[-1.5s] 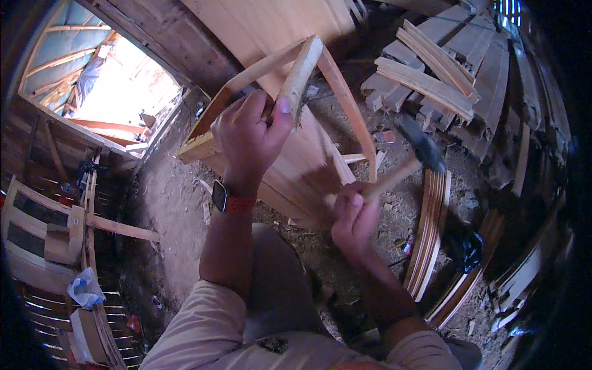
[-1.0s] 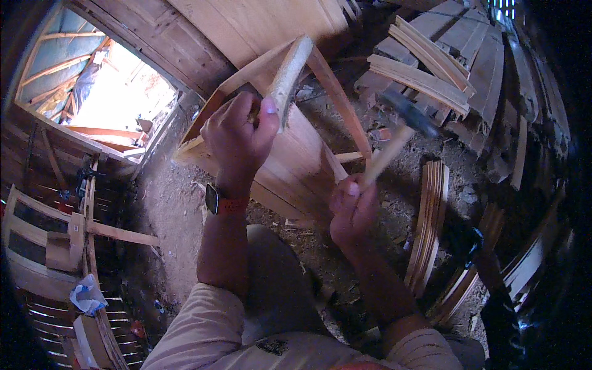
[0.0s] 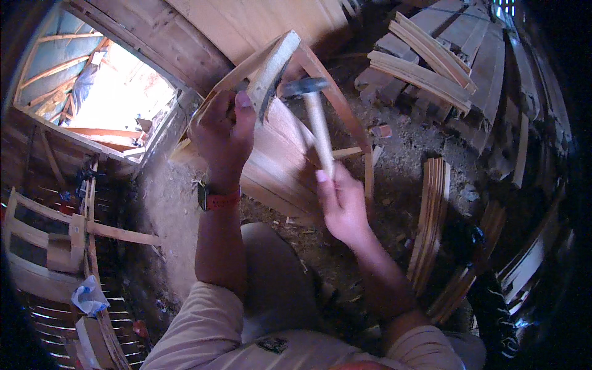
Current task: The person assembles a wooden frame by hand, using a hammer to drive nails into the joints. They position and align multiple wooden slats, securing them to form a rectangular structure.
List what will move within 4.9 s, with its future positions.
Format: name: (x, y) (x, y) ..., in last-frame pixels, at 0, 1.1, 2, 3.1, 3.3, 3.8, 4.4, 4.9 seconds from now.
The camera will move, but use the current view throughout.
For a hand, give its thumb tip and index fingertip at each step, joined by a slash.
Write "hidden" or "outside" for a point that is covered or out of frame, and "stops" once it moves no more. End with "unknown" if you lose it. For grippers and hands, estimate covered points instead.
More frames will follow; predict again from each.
hammer with wooden handle: (317, 120) (309, 122) (365, 149) (390, 102) (407, 91) (372, 81) (433, 193) (390, 212)
wooden frame with slatted side: (282, 137) (281, 137) (283, 136) (308, 139) (283, 146) (254, 164) (271, 151) (330, 175)
left hand: (247, 95)/(242, 104) (247, 94)/(242, 105) (253, 96)/(246, 102) (301, 156)/(281, 153) (349, 208)/(316, 186) (238, 144)/(231, 144) (270, 171)/(260, 153) (306, 235)/(316, 157)
right hand: (322, 174)/(323, 174) (319, 176)/(325, 172) (321, 183)/(331, 180) (363, 140)/(358, 136) (366, 125)/(366, 134) (367, 127)/(386, 130) (424, 223)/(415, 236) (373, 274)/(362, 277)

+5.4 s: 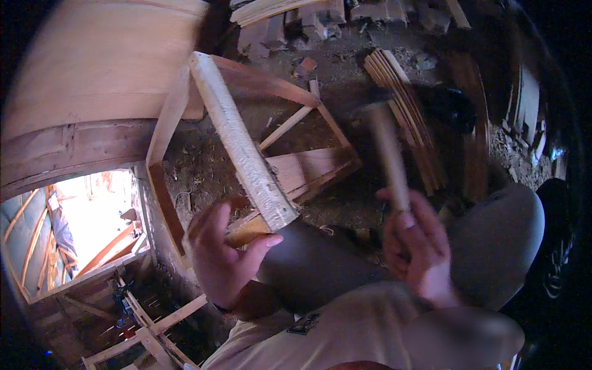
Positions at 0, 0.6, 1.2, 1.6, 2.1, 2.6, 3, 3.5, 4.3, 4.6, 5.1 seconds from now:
hammer with wooden handle: (387, 143) (342, 186) (377, 154) (336, 172) (374, 152) (414, 137) (344, 180) (300, 201) (408, 164) (450, 149) (454, 133)
wooden frame with slatted side: (245, 162) (247, 152) (246, 156) (244, 161) (244, 164) (240, 151) (242, 162) (243, 162) (236, 163) (236, 169) (239, 169)
left hand: (273, 232)/(239, 211) (280, 229)/(245, 215) (276, 231)/(240, 218) (264, 230)/(230, 216) (268, 233)/(234, 218) (284, 232)/(248, 220) (270, 233)/(236, 219) (267, 236)/(222, 217) (301, 230)/(250, 227) stops
right hand: (400, 216)/(382, 202) (382, 227)/(370, 216) (380, 223)/(374, 207) (363, 237)/(353, 233) (379, 221)/(370, 210) (404, 203)/(390, 195) (363, 238)/(353, 230) (341, 262)/(335, 243) (429, 212)/(415, 210) (426, 193)/(413, 202) (450, 176)/(436, 194)

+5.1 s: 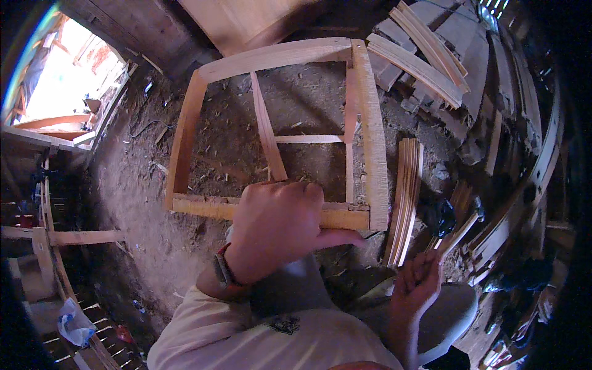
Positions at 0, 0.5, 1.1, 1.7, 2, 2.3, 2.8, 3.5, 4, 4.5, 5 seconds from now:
hammer with wooden handle: (460, 231) (433, 225) (436, 204) (487, 171) (428, 75) (440, 90) (473, 103) hidden hidden (446, 156) (445, 163)
wooden frame with slatted side: (282, 148) (280, 154) (292, 161) (292, 161) (289, 163) (308, 169) (340, 174) (397, 183) (373, 174) (323, 190) (328, 190)
long tapered wood offcut: (266, 134) (266, 134) (266, 134) (266, 134) (266, 134) (264, 140) (255, 145) (244, 151) (253, 152) stops
left hand: (354, 241)/(300, 215) (360, 244)/(312, 212) (154, 199)/(151, 182) (193, 162)/(200, 159) (266, 163)/(264, 163) (276, 144)/(274, 146) (241, 151)/(242, 152) (249, 176)/(240, 172) (253, 174)/(257, 182) (208, 175)/(211, 174) (196, 171)/(200, 173)
right hand: (441, 255)/(429, 262) (423, 251)/(412, 258) (427, 239)/(413, 246) (444, 230)/(456, 226) (386, 155)/(422, 142) (404, 156)/(428, 147) (446, 153)/(461, 152) (501, 157)/(507, 156) (507, 159)/(510, 159) (435, 180)/(439, 175) (425, 186)/(429, 182)

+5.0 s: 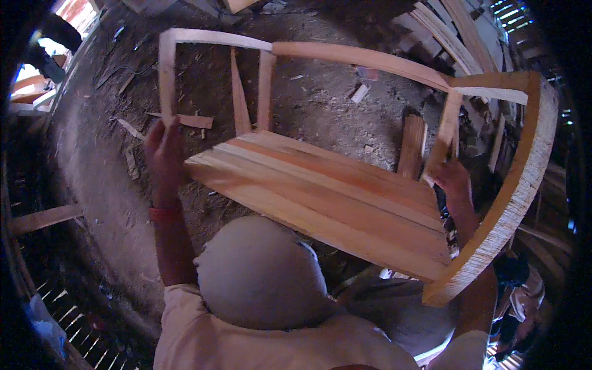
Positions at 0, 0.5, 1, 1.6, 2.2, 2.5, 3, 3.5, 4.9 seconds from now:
hammer with wooden handle: (455, 148) (422, 160) (391, 171) (375, 187) (352, 196) (366, 187) (350, 190) (368, 181) (354, 184)
wooden frame with slatted side: (338, 157) (310, 135) (275, 120) (383, 146) (381, 147) (374, 147) stops
left hand: (168, 123)/(172, 125) (164, 70)/(154, 85) (177, 55)/(168, 61) (397, 146)/(377, 121) (413, 156)/(406, 130) (410, 153)/(403, 128) (410, 153)/(403, 127) stops
right hand: (432, 167)/(436, 163) (370, 168)/(372, 167) (380, 193)/(385, 195) (384, 213)/(383, 201) (365, 215)/(365, 200) (373, 212)/(376, 199) (369, 212)/(366, 197) (378, 207)/(378, 188) (375, 210)/(369, 190)

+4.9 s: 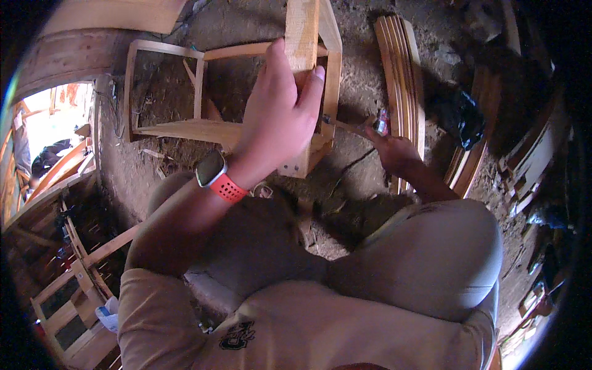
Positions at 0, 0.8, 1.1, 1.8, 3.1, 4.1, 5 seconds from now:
hammer with wooden handle: (347, 127) (348, 134) (355, 116) (343, 132) (393, 100) (183, 86) (160, 84)
wooden frame with slatted side: (240, 100) (239, 99) (238, 100) (237, 98) (126, 115) (101, 129) (95, 137)
left hand: (320, 73)/(291, 46) (321, 70)/(293, 45) (321, 71)/(293, 44) (325, 80)/(295, 45) (56, 143)/(60, 149) (107, 155)/(96, 156) (74, 139)/(65, 134)
right hand: (384, 150)/(368, 127) (382, 150)/(367, 128) (382, 144)/(369, 121) (380, 150)/(368, 131) (424, 137)/(421, 121) (197, 110)/(203, 114) (184, 112)/(193, 110)

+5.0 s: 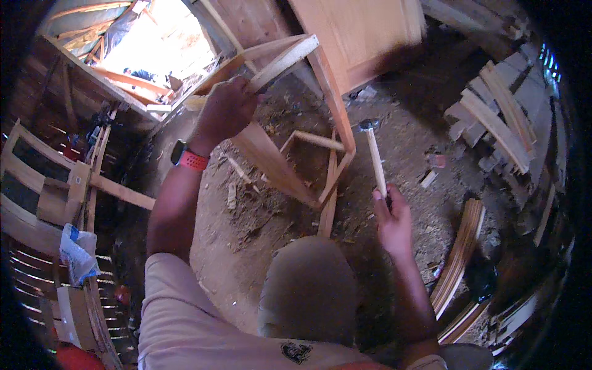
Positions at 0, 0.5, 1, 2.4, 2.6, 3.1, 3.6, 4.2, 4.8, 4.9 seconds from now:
hammer with wooden handle: (376, 157) (465, 123) (432, 146) (378, 124) (478, 161) (378, 122) (469, 100) (540, 198) (542, 203) (542, 204)
wooden frame with slatted side: (282, 125) (386, 171) (406, 183) (390, 174) (391, 175) (391, 174) (380, 162) (382, 181) (437, 220) (428, 212)
left hand: (261, 99)/(254, 84) (351, 84)/(347, 80) (306, 43)/(351, 70) (318, 76)/(318, 61) (321, 77)/(320, 63) (310, 74)/(313, 61) (289, 85)/(287, 68) (287, 77)/(284, 62) (407, 106)/(393, 108) (389, 87)/(382, 94)
right hand: (381, 194)/(380, 196) (459, 185)/(451, 185) (427, 202)/(425, 193) (395, 181)/(400, 175) (408, 189)/(417, 183) (393, 173)/(399, 163) (452, 159)/(459, 162) (525, 228)/(521, 237) (529, 233)/(524, 242) (530, 235)/(524, 243)

